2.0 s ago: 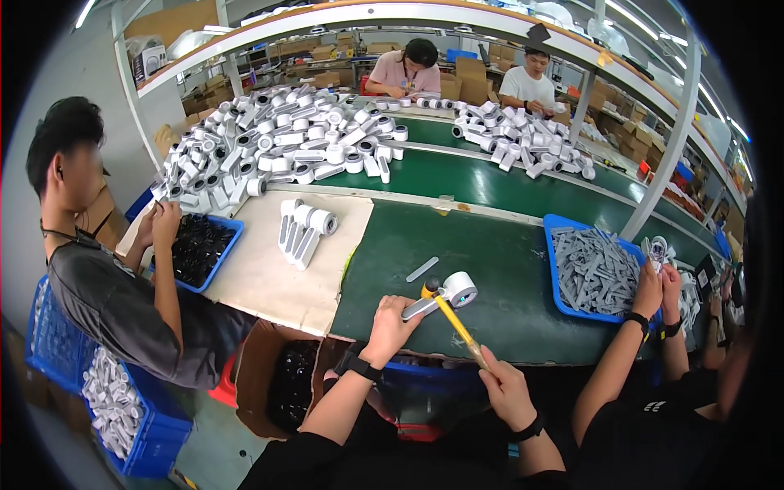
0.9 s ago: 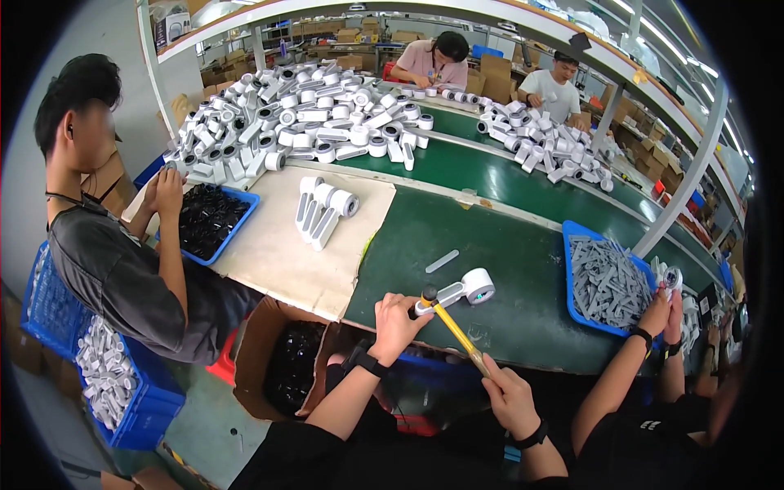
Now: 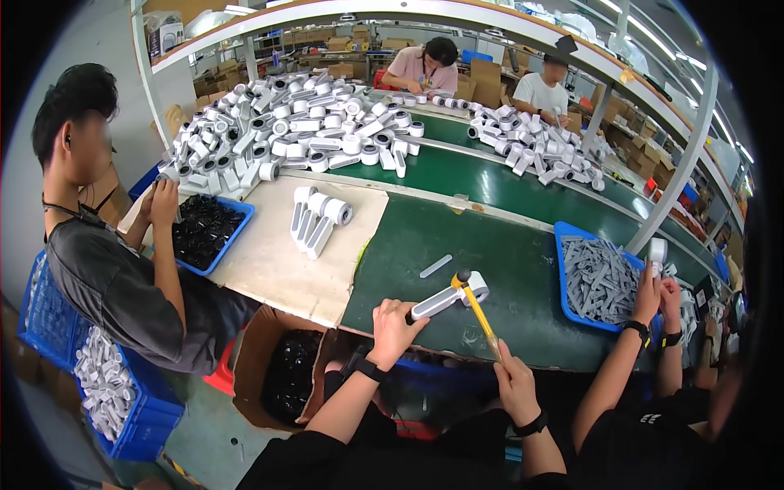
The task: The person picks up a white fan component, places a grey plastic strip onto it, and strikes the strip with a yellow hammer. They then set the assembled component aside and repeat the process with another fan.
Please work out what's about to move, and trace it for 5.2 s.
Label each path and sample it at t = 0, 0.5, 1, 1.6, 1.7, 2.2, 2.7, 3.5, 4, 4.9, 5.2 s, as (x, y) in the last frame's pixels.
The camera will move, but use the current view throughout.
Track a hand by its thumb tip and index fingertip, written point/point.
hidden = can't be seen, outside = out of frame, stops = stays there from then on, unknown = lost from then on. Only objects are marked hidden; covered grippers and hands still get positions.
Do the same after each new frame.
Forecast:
yellow hammer: (481, 318) (483, 322) (429, 327) (411, 340) (403, 349) (452, 325) (466, 343) (461, 346) (550, 338) (488, 333) (471, 332)
white handheld fan body: (448, 298) (423, 299) (408, 301) (412, 301) (412, 300) (417, 298) (413, 311) (334, 234) stops
white handheld fan body: hidden hidden hidden hidden hidden hidden (526, 281) (526, 281) (526, 281) (457, 301) (451, 304)
left hand: (424, 320)/(417, 308) (385, 306)/(398, 303) (390, 320)/(381, 311) (392, 320)/(380, 312) (393, 321)/(380, 313) (403, 314)/(391, 299) (388, 332)/(388, 310) (324, 251)/(325, 233) (499, 304)/(497, 282) (438, 320)/(432, 306) (432, 322)/(428, 309)
right hand: (498, 367)/(502, 340) (494, 378)/(500, 349) (468, 379)/(467, 350) (446, 390)/(441, 364) (445, 393)/(438, 367) (472, 376)/(474, 351) (470, 393)/(480, 369) (472, 400)/(480, 374) (537, 376)/(550, 357) (495, 388)/(505, 361) (492, 387)/(499, 359)

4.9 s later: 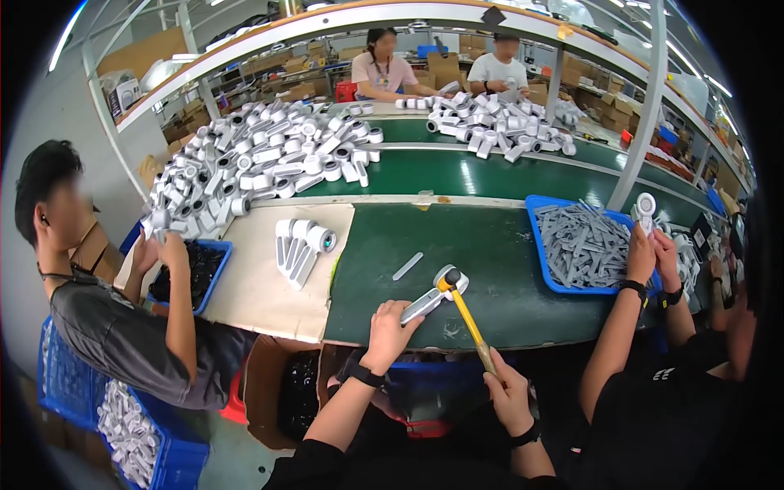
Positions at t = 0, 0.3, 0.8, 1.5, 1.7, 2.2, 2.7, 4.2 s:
yellow hammer: (470, 322) (451, 325) (469, 306) (441, 330) (435, 336) (442, 329) (436, 337) (424, 315)
white handheld fan body: (434, 296) (427, 301) (424, 301) (424, 298) (424, 301) (424, 300) (424, 301) (383, 306)
left hand: (420, 318)/(412, 306) (414, 321)/(407, 310) (414, 319)/(406, 311) (405, 328)/(396, 316) (403, 332)/(394, 320) (405, 327)/(394, 317) (406, 327)/(396, 316) (374, 330)/(362, 321)
right hand: (488, 376)/(493, 347) (483, 376)/(484, 347) (488, 371)/(489, 342) (479, 379)/(475, 351) (473, 382)/(470, 354) (473, 382)/(468, 354) (473, 384)/(468, 357) (457, 371)/(453, 342)

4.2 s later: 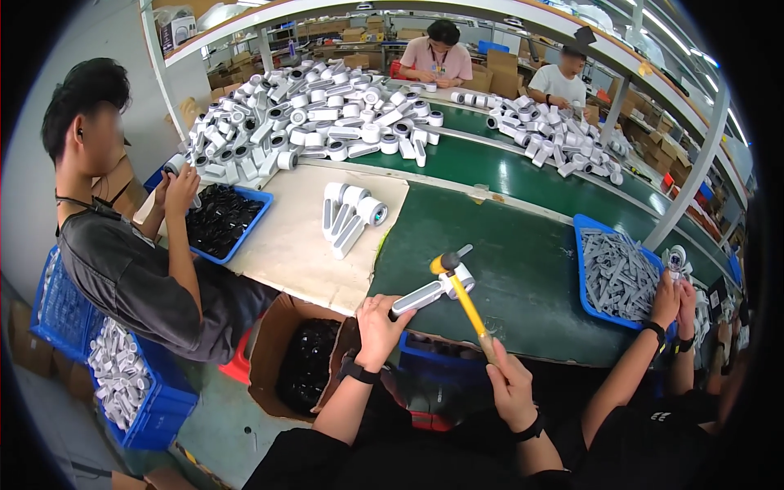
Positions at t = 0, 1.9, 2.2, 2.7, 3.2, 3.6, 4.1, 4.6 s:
yellow hammer: (470, 309) (491, 340) (488, 342) (527, 339) (545, 355) (497, 335) (503, 319) (496, 325)
white handheld fan body: (432, 292) (373, 233) (351, 209) (328, 212) stops
white handheld fan body: hidden (557, 274) (557, 274) (557, 274) (544, 274) (492, 306) (477, 301) (474, 302)
left hand: (411, 313)/(401, 302) (370, 242)/(354, 225) (355, 218)/(330, 201) (496, 275)/(494, 256) (522, 297)/(517, 272) (455, 311)/(450, 297) (446, 314)/(440, 303) (448, 314)/(442, 304)
right hand: (489, 371)/(493, 341) (496, 393)/(504, 367) (492, 398)/(502, 373) (517, 399)/(531, 376) (528, 409)/(544, 387) (505, 392)/(514, 365) (511, 383)/(518, 354) (512, 387)/(519, 357)

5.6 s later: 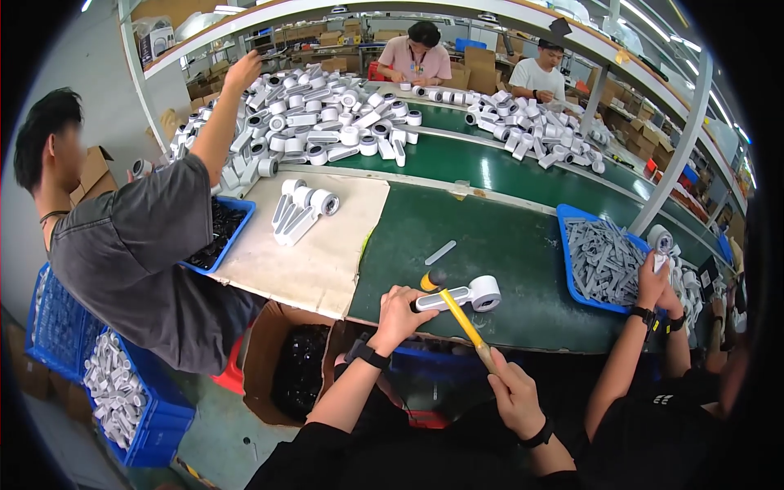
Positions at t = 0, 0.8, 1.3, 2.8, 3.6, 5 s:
yellow hammer: (463, 320) (482, 324) (504, 317) (431, 326) (490, 315) (494, 274)
white handheld fan body: (459, 296) (462, 298) (462, 298) (429, 286) (399, 261) (328, 226)
left hand: (434, 314)/(425, 300) (436, 314)/(429, 300) (436, 312)/(431, 298) (409, 310)/(401, 298) (396, 279)/(386, 269) outside
right hand: (490, 380)/(491, 350) (498, 380)/(501, 352) (512, 376)/(516, 349) (469, 378)/(466, 351) (501, 373)/(506, 345) (503, 328)/(508, 304)

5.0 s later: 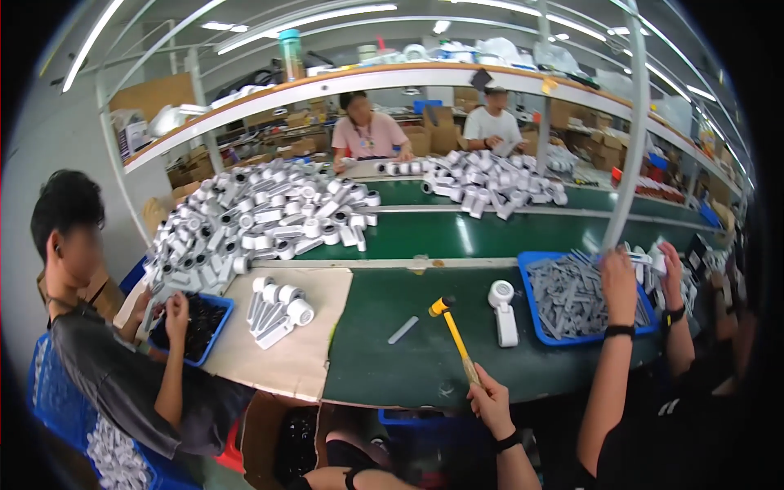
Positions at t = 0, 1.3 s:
yellow hammer: (457, 341) (480, 379)
white handheld fan body: (503, 312) (454, 369)
left hand: outside (430, 382)/(423, 371)
right hand: (474, 389)/(477, 365) (495, 433)/(498, 407)

